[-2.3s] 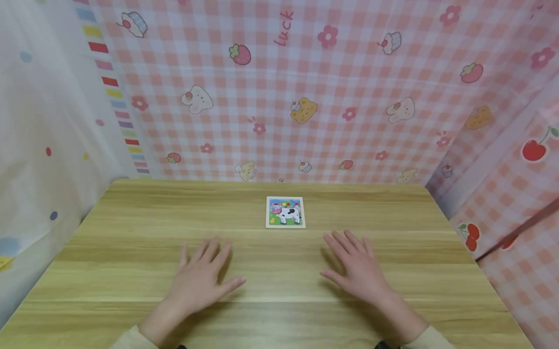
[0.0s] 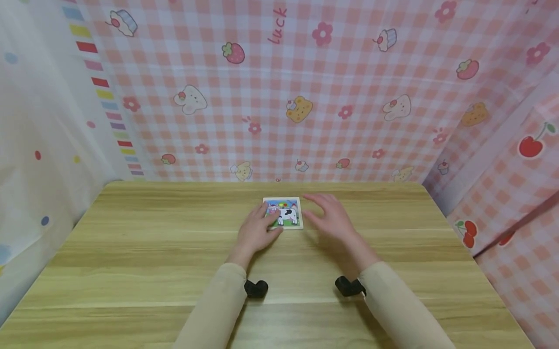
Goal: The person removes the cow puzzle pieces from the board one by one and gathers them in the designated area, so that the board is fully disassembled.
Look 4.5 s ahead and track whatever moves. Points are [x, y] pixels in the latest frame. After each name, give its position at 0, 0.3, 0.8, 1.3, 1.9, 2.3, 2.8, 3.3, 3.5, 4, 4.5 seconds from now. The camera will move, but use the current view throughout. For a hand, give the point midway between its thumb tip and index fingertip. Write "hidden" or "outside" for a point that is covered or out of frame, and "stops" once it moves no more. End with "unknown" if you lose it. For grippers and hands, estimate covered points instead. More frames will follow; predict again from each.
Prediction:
wooden cow puzzle board: [283, 213] [283, 221] [284, 232] [284, 244] [285, 254] stops
blue and pink corner puzzle piece: [272, 204] [272, 210] [273, 222] [272, 232] [272, 242] stops
puzzle piece with yellow and red pattern: [282, 205] [282, 211] [284, 223] [284, 232] [284, 242] stops
blue and purple corner puzzle piece: [293, 205] [294, 211] [295, 223] [296, 233] hidden hidden hidden hidden hidden hidden hidden
puzzle piece with pink cow snout: [272, 217] [272, 218] [273, 231] [272, 241] [272, 251] stops
left hand: [280, 218] [280, 224] [280, 237] [280, 248] [280, 259] stops
right hand: [300, 201] [297, 201] [291, 209] [287, 219] [280, 229] [276, 231] [271, 236] stops

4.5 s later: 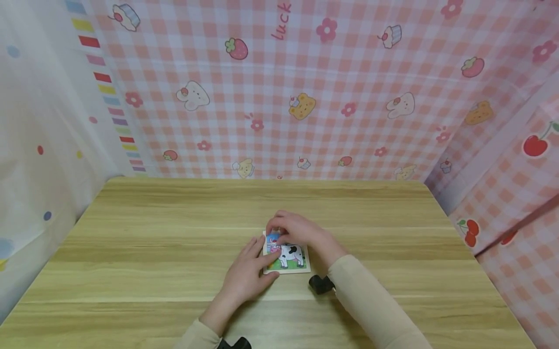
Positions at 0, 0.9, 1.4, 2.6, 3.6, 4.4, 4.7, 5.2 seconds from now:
blue and pink corner puzzle piece: [273, 238] [274, 237] [295, 236] [343, 238] stops
right hand: [270, 235] [271, 232] [290, 231] [335, 231] [337, 228] [322, 223] [308, 226] [293, 228]

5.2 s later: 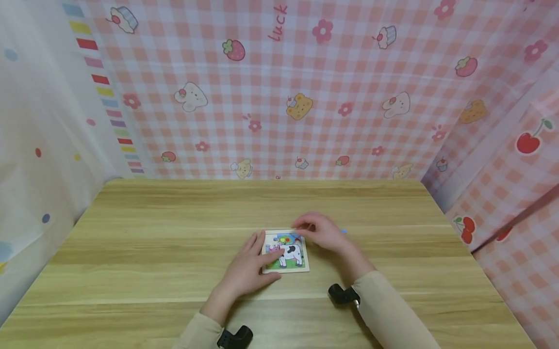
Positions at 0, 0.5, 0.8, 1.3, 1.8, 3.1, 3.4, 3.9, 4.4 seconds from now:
puzzle piece with yellow and red pattern: [285, 238] [285, 238] [282, 238] [283, 238] [283, 238] [283, 238] [283, 238] [284, 235] [311, 233]
right hand: [292, 228] [280, 232] [276, 235] [276, 237] [276, 238] [277, 235] [278, 235] [279, 232] [304, 230]

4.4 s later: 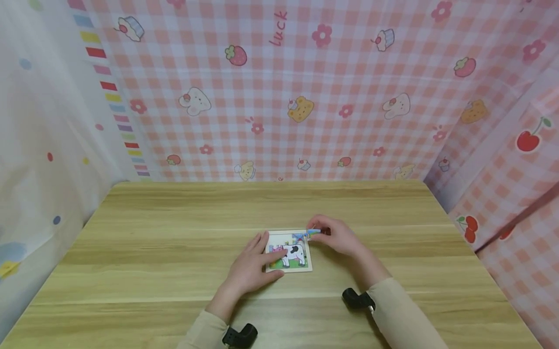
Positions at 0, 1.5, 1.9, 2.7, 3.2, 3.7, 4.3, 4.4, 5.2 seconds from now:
puzzle piece with yellow and red pattern: [314, 233] [360, 233] stops
right hand: [306, 230] [352, 229] [352, 229] [348, 224] [322, 227] [300, 235] [293, 242] stops

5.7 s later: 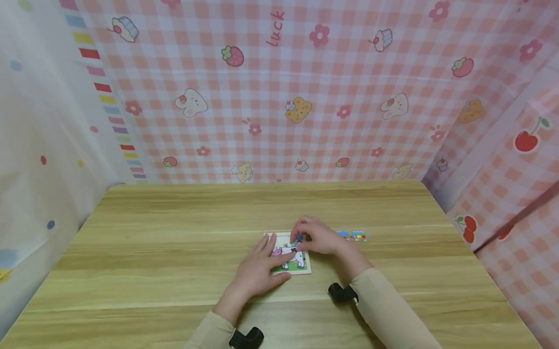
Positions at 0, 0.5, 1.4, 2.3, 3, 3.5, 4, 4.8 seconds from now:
blue and purple corner puzzle piece: [299, 239] [299, 239] [316, 237] [356, 238] [375, 237] stops
right hand: [292, 242] [293, 238] [309, 229] [350, 231] [368, 229] [368, 228] [368, 229] [366, 224]

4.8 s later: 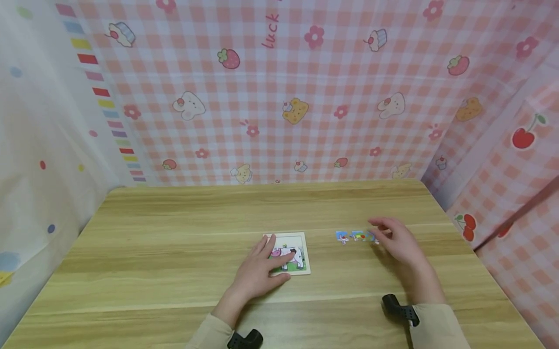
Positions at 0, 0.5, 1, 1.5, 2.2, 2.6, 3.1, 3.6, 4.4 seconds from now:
puzzle piece with pink cow snout: [275, 252] [275, 252] [275, 252] [275, 252] [274, 253] [274, 253] [275, 251] [273, 251] [289, 254]
left hand: [290, 260] [280, 249] [271, 244] unknown
right hand: [365, 224] [334, 230] [297, 240] [281, 245] [270, 250] [270, 249] [269, 248] [269, 246] [287, 247]

